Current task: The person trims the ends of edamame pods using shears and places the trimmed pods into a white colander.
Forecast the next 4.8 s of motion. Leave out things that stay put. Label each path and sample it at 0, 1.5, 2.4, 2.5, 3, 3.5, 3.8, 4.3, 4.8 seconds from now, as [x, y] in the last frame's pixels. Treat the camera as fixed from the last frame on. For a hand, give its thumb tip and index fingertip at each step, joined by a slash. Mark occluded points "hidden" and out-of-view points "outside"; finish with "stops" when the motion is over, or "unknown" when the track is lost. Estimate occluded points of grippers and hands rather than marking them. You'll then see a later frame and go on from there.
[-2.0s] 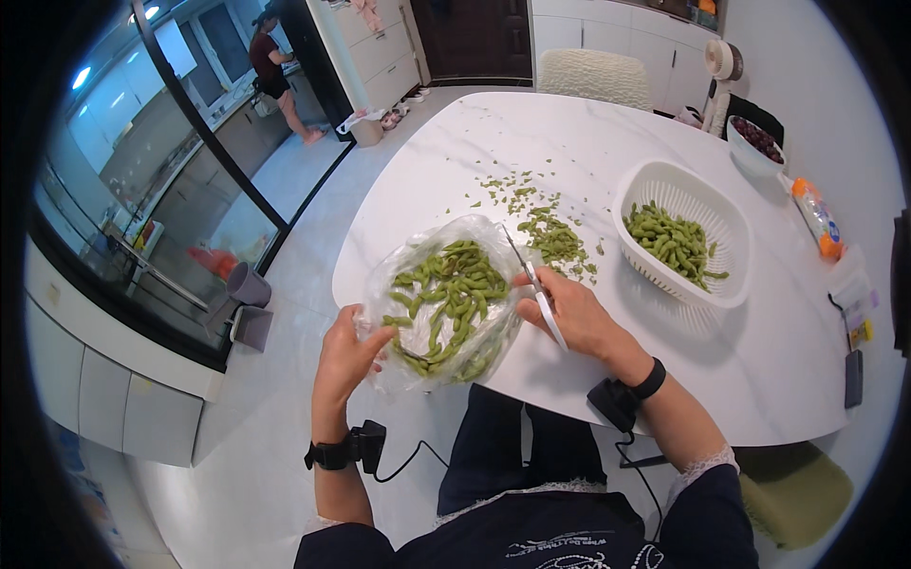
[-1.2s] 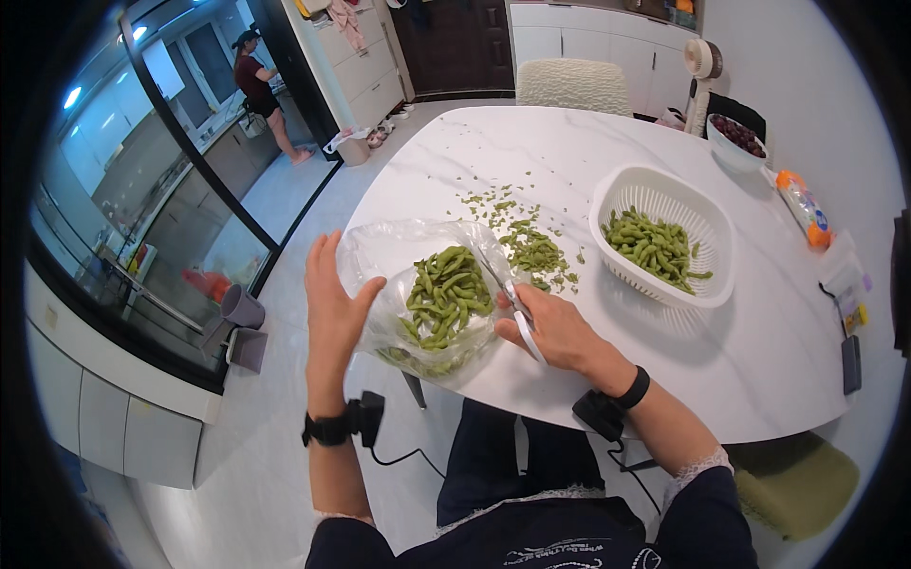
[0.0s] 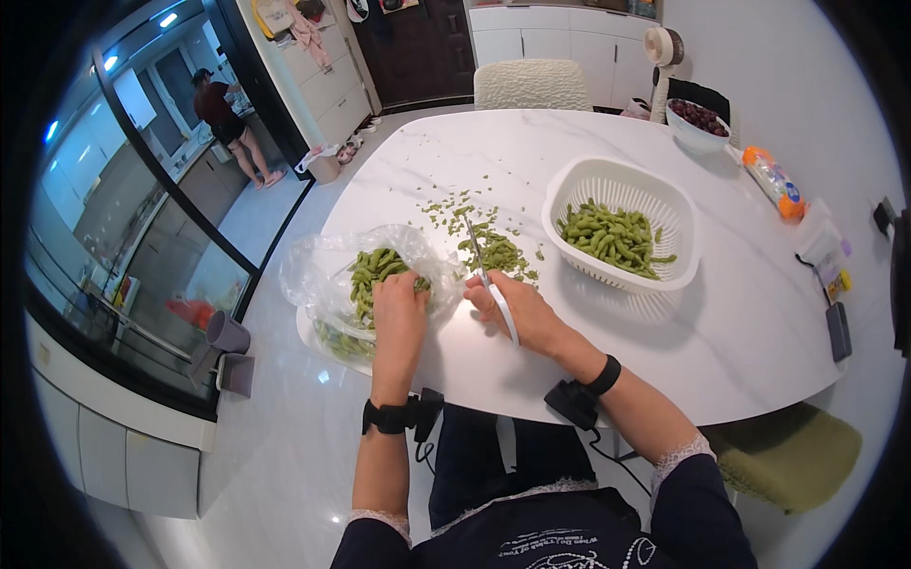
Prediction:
white-handled shears: [487, 280] [524, 279] stops
green edamame pod: [421, 284] [481, 267] [468, 241] [468, 244] [480, 247] [481, 255] [478, 251] [478, 253] [527, 218]
left hand: [424, 294]/[415, 281] [481, 250]/[481, 246] [471, 243]/[472, 239] [464, 241]/[465, 238] [472, 244]/[471, 241] [476, 248]/[473, 248] [475, 249]/[474, 249] [475, 247]/[473, 246] [523, 217]/[523, 209]
right hand: [469, 297]/[480, 290] [504, 280]/[539, 310] [503, 282]/[540, 307] [501, 282]/[538, 306] [498, 289]/[540, 304] [498, 292]/[545, 310] [496, 293]/[541, 303] [501, 289]/[545, 304] [506, 296]/[545, 303]

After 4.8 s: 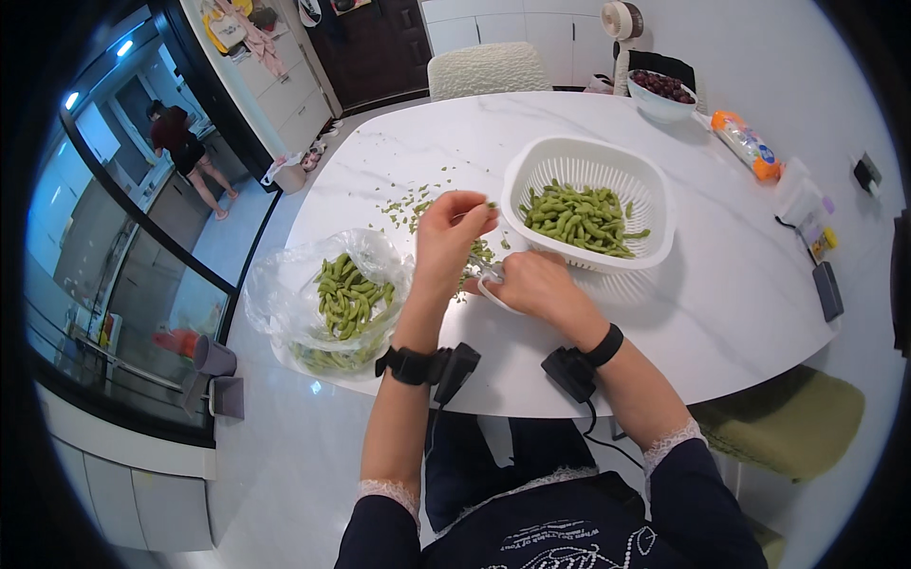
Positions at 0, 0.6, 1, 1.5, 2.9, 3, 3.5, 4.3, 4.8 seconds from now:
green edamame pod: hidden hidden hidden [331, 289] [450, 284] [449, 281] [447, 283] [432, 276] [425, 271]
left hand: [485, 207]/[484, 198] [401, 231]/[413, 222] [357, 298]/[347, 279] [340, 296]/[338, 270] [454, 285]/[452, 281] [454, 284]/[452, 281] [444, 279]/[447, 275] [430, 277]/[429, 273] [423, 273]/[426, 275]
right hand: [476, 291]/[519, 293] [468, 278]/[514, 285] [463, 270]/[504, 287] [456, 277]/[500, 290] [454, 275]/[489, 296] [456, 279]/[491, 298] [478, 308]/[526, 305] stops

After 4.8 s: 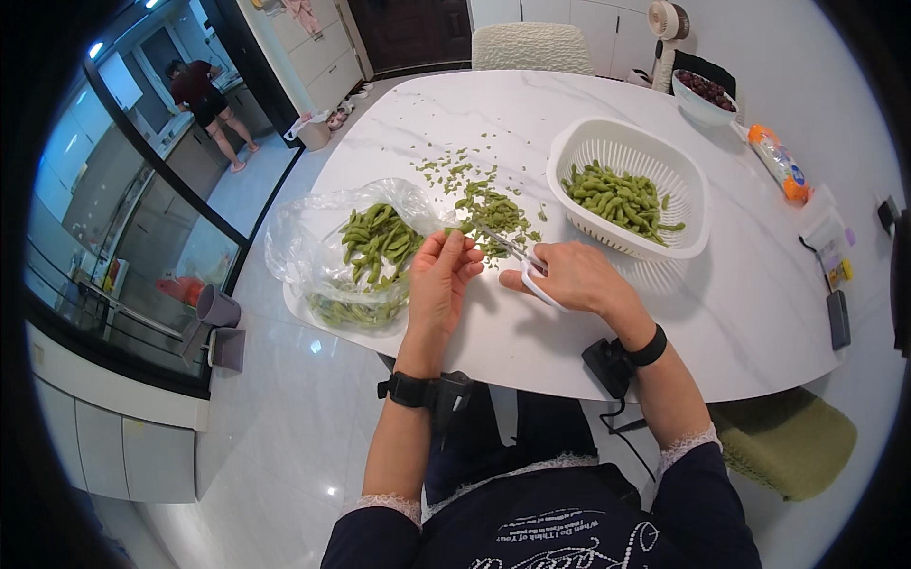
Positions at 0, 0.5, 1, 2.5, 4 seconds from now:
white-handled shears: [524, 257] [528, 264] [519, 258] [519, 253] [600, 257]
green edamame pod: [458, 232] [471, 243] [459, 208] [280, 378] hidden
left hand: [457, 234]/[459, 236] [473, 242]/[475, 243] [464, 211]/[462, 215] [278, 376]/[276, 380] [244, 450]/[252, 449]
right hand: [508, 278]/[553, 282] [512, 280]/[559, 286] [506, 276]/[550, 277] [506, 268]/[557, 278] [581, 270]/[596, 277]

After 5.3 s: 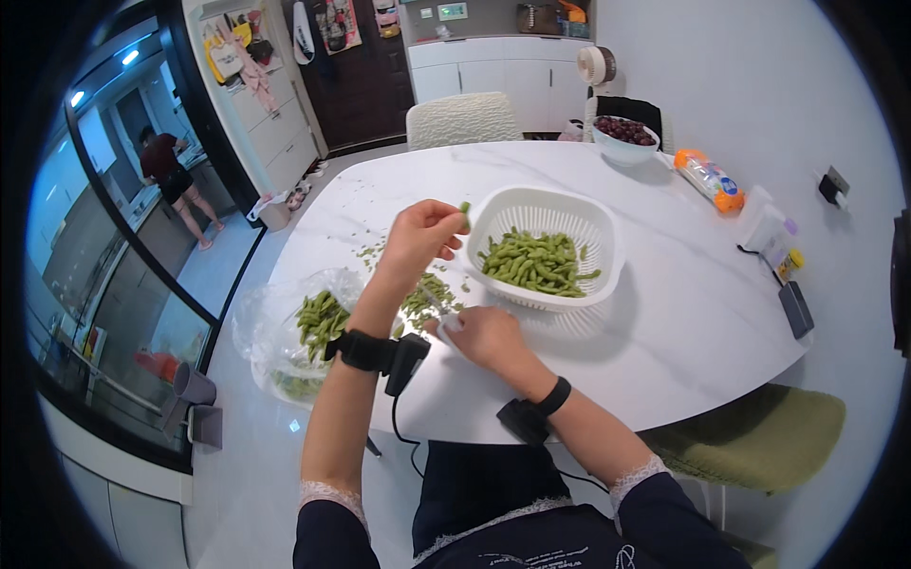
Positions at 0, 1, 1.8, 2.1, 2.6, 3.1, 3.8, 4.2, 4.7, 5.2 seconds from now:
white-handled shears: [444, 316] [473, 293] [445, 320] [451, 321] [458, 323] [459, 319] [459, 326] [462, 320] [463, 320] [458, 314]
green edamame pod: [396, 331] [396, 331] [401, 324] [404, 291] [417, 294] stops
left hand: [457, 216]/[458, 220] [331, 325]/[335, 321] [397, 329]/[392, 324] [401, 292]/[400, 284] [412, 297]/[408, 290] [411, 296]/[406, 290] [416, 299]/[412, 293] [411, 299]/[408, 290] stops
right hand: [437, 325]/[468, 334] [459, 305]/[489, 318] [432, 335]/[469, 341] [434, 335]/[473, 340] [440, 335]/[483, 349] [444, 335]/[482, 338] [441, 339]/[486, 346] [447, 336]/[488, 343] [443, 330]/[491, 350] [440, 325]/[484, 339]

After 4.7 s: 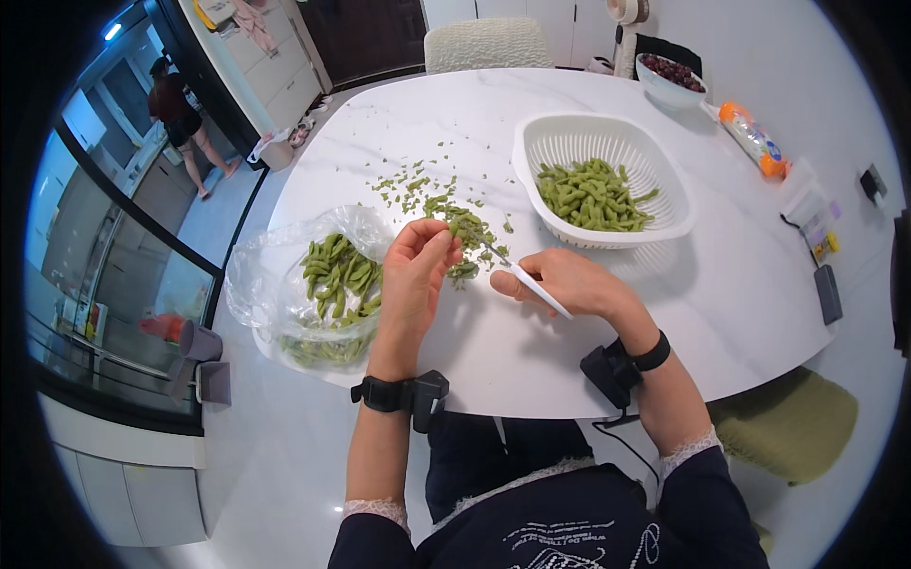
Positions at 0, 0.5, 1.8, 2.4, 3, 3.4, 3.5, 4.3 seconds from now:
white-handled shears: [512, 267] [503, 259] [496, 240] [495, 260] [496, 251] [499, 254] [494, 257] [498, 265]
green edamame pod: [454, 229] [450, 232] [441, 188] hidden hidden hidden hidden hidden
green edamame pod: hidden hidden hidden hidden hidden [328, 252] [339, 246] [437, 225]
left hand: [444, 234]/[442, 226] [443, 234]/[441, 226] [435, 189]/[440, 181] [464, 179]/[478, 172] [367, 278]/[356, 262] [330, 261]/[328, 262] [335, 254]/[335, 250] [435, 231]/[431, 216]
right hand: [491, 281]/[541, 304] [484, 273]/[531, 288] [478, 246]/[505, 287] [474, 258]/[501, 290] [477, 260]/[513, 294] [479, 261]/[512, 294] [475, 266]/[510, 296] [477, 278]/[516, 299]

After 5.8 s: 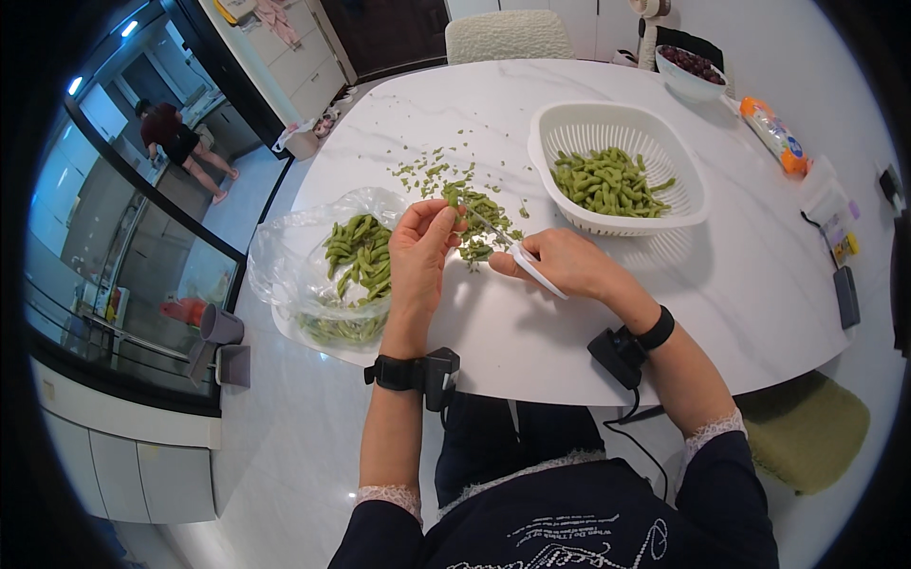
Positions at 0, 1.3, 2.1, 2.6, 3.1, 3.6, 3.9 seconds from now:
green edamame pod: [454, 206] [540, 145] hidden hidden hidden hidden hidden
green edamame pod: hidden hidden hidden [348, 232] [451, 226] [465, 220] [469, 223]
left hand: [448, 213]/[445, 200] [512, 159]/[522, 146] [373, 263]/[365, 249] [360, 241]/[356, 227] [450, 224]/[446, 224] [464, 229]/[460, 228] [464, 224]/[465, 223]

